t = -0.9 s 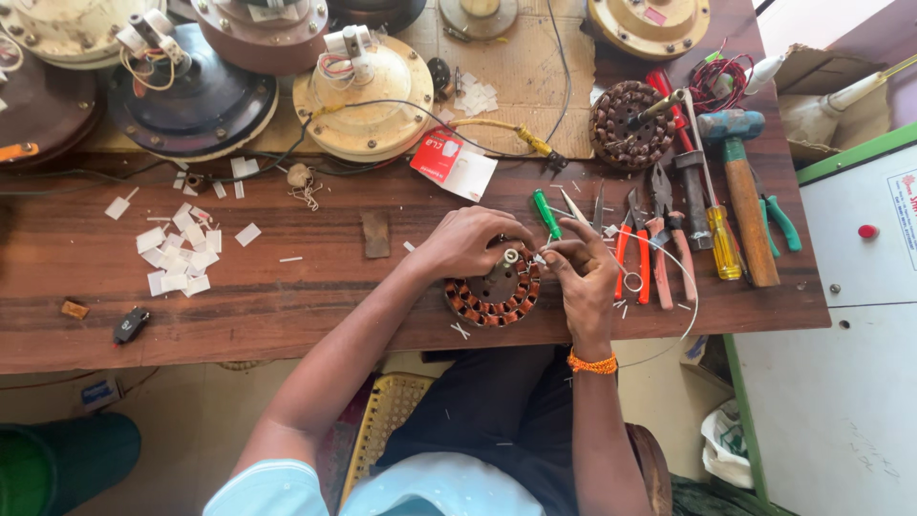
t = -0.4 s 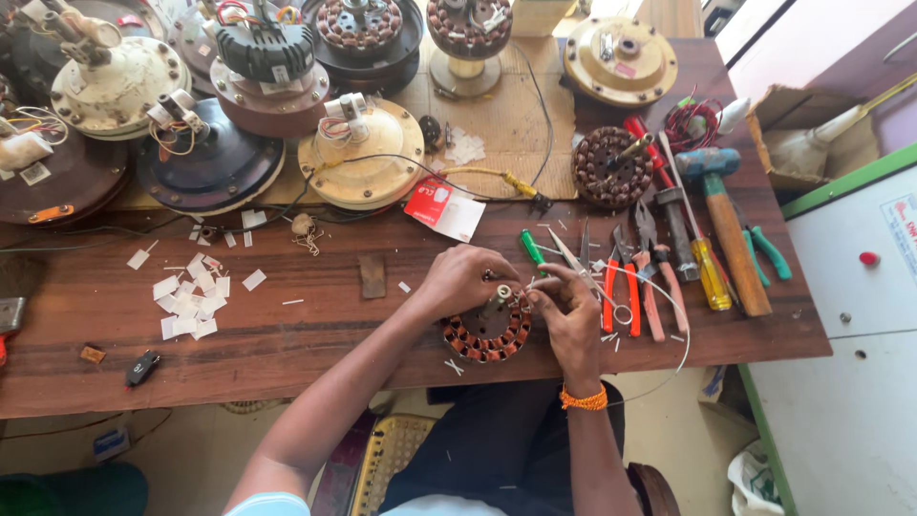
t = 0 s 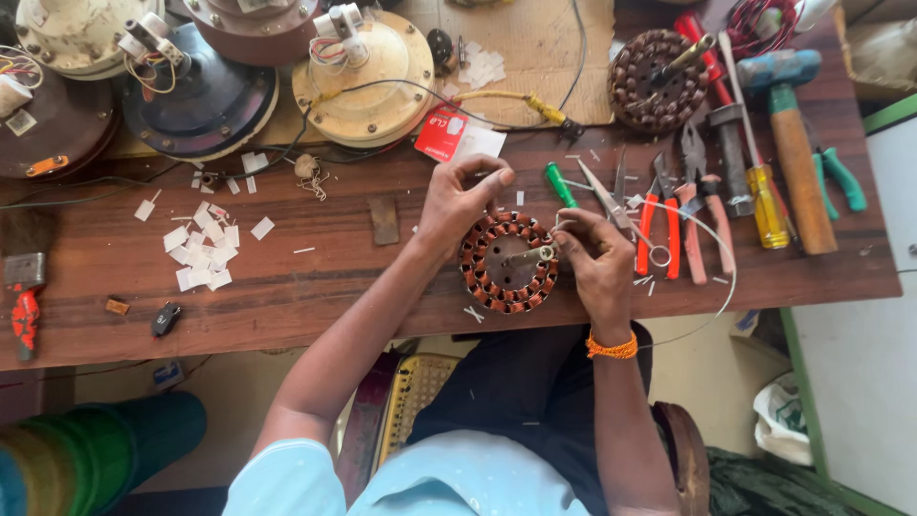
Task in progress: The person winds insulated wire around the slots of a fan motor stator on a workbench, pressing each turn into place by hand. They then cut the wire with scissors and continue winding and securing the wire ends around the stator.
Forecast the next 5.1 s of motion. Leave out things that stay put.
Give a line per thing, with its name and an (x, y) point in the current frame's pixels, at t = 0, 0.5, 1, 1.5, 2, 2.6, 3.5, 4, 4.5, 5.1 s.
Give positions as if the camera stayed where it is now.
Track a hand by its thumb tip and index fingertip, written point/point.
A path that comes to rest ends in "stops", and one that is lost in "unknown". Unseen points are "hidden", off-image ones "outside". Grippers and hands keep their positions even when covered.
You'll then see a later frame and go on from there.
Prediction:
small white insulation sleeve: hidden hidden hidden hidden hidden hidden (521, 168) (520, 182) (541, 213) (538, 228)
left hand: (514, 179)/(515, 182) (533, 219)/(529, 212) (495, 169)/(502, 176) (546, 229)/(551, 203) (551, 224)/(554, 212) (554, 240)/(564, 222) (512, 176)/(522, 143) (512, 185)/(523, 190) (531, 221)/(536, 209) (532, 233)/(535, 219)
right hand: (557, 233)/(564, 212) (552, 235)/(561, 212) (555, 229)/(556, 215) (553, 231)/(557, 214) (552, 237)/(555, 223) (546, 248)/(550, 238) (573, 244)/(564, 235) (544, 272)/(541, 256) (566, 231)/(558, 232) (559, 242)/(558, 244)

